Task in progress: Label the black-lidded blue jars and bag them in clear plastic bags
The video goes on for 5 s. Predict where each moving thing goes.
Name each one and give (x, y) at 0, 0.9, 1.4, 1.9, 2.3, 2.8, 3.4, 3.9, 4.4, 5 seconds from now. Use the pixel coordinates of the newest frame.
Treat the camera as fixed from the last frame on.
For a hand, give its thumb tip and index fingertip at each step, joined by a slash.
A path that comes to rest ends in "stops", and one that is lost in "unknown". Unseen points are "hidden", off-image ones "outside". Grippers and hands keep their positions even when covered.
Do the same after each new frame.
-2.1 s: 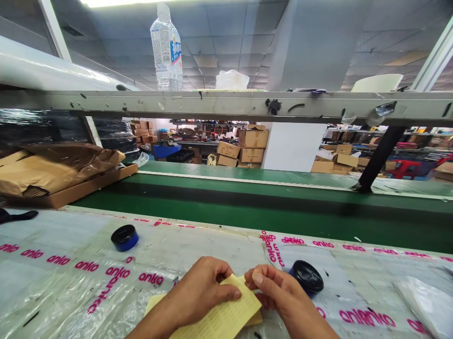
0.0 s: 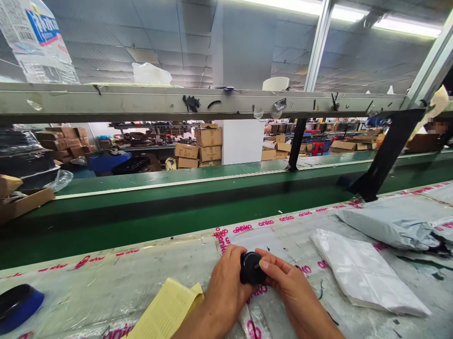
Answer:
left hand: (249, 284)/(250, 257) (248, 284)/(254, 259) (248, 283)/(254, 259) (247, 284)/(255, 259) (248, 283)/(256, 259) (247, 283)/(255, 259) (246, 283)/(255, 258) (247, 284)/(255, 257) (245, 287)/(240, 238) (250, 285)/(239, 242)
right hand: (261, 260)/(262, 273) (258, 264)/(262, 279) (258, 264)/(259, 276) (258, 265)/(258, 274) (258, 266)/(259, 273) (258, 264)/(259, 271) (257, 260)/(259, 257) (256, 259)/(255, 256) (272, 265)/(271, 249) (261, 281)/(259, 252)

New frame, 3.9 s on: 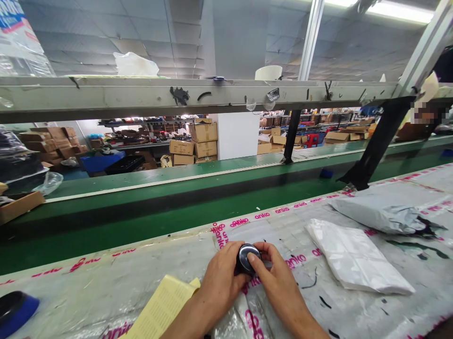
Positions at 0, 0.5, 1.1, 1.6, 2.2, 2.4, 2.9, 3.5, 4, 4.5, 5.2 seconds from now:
black-lidded blue jar: (247, 259) (247, 258) (244, 258) (247, 258) (254, 264) (254, 263) (254, 263) (254, 263) (260, 265) (249, 258) (251, 253)
left hand: (244, 276)/(251, 250) (243, 280)/(236, 233) (247, 277)/(236, 236) (241, 279)/(236, 236) (243, 280)/(243, 239) (243, 281)/(245, 243) (242, 282)/(249, 247) (244, 281)/(248, 248) (247, 279)/(251, 251) (248, 274)/(240, 243) (240, 270)/(238, 242)
right hand: (252, 252)/(252, 249) (267, 257)/(266, 241) (257, 273)/(255, 245) (257, 271)/(261, 242) (255, 270)/(263, 243) (254, 270)/(264, 242) (254, 271)/(263, 243) (254, 271)/(263, 244) (254, 265)/(268, 244) (266, 260)/(268, 242) (260, 264)/(265, 242)

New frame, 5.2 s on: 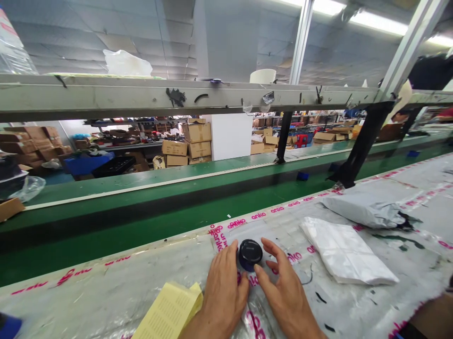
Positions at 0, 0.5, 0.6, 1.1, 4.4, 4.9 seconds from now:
black-lidded blue jar: (250, 254) (251, 254) (253, 253) (257, 254) (281, 228) (281, 228)
black-lidded blue jar: (303, 176) (303, 176) (303, 176) (303, 176) (303, 176) (259, 161)
left hand: (239, 272)/(237, 244) (245, 273)/(242, 247) stops
right hand: (259, 265)/(263, 242) (259, 264)/(259, 242) (261, 264)/(261, 241) (260, 263)/(263, 240) (289, 168)/(292, 165) (270, 168)/(271, 168)

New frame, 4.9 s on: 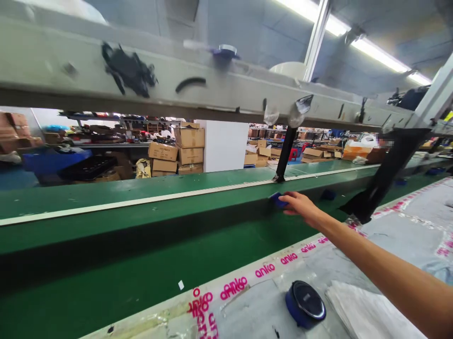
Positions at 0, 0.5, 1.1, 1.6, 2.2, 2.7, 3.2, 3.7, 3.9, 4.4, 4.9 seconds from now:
black-lidded blue jar: (278, 201) (254, 326) outside outside outside stops
right hand: (280, 197)/(279, 195) outside outside outside unknown

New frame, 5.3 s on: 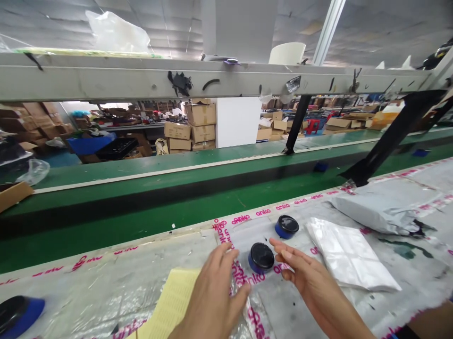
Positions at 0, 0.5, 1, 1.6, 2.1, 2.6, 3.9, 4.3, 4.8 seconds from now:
left hand: (241, 281)/(238, 251) (260, 273)/(257, 244) (259, 275)/(260, 252) (256, 280)/(255, 245) (256, 273)/(253, 241) (256, 268)/(252, 238) stops
right hand: (282, 247)/(272, 244) (274, 245)/(267, 242) (269, 244)/(265, 247) (261, 245)/(267, 260) (260, 245)/(266, 258) (263, 249)/(270, 258) (262, 245)/(269, 259) stops

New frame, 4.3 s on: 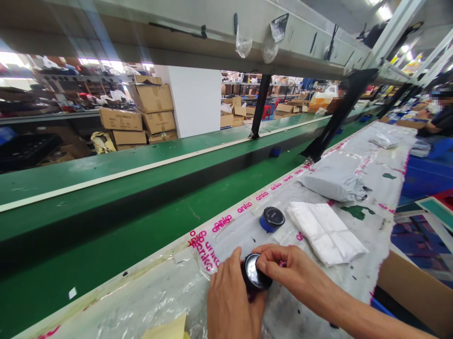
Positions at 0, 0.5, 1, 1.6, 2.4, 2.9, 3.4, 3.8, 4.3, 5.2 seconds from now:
black-lidded blue jar: (256, 272) (256, 273) (257, 273) (257, 273) (257, 273) (257, 273) (258, 273) (258, 273) (256, 271) (290, 238)
left hand: (253, 290)/(240, 250) (253, 290)/(240, 250) (253, 291)/(241, 250) (253, 290)/(241, 250) (253, 290)/(241, 250) (251, 291)/(242, 250) (252, 291)/(241, 249) (252, 292)/(241, 249) (250, 292)/(241, 249) (238, 287)/(235, 245)
right hand: (259, 264)/(271, 279) (257, 264)/(272, 277) (256, 264)/(268, 277) (257, 266)/(264, 278) (258, 268)/(260, 276) (256, 266)/(258, 271) (257, 257)/(256, 260) (256, 252)/(259, 265) (251, 263)/(255, 260) (294, 250)/(290, 220)

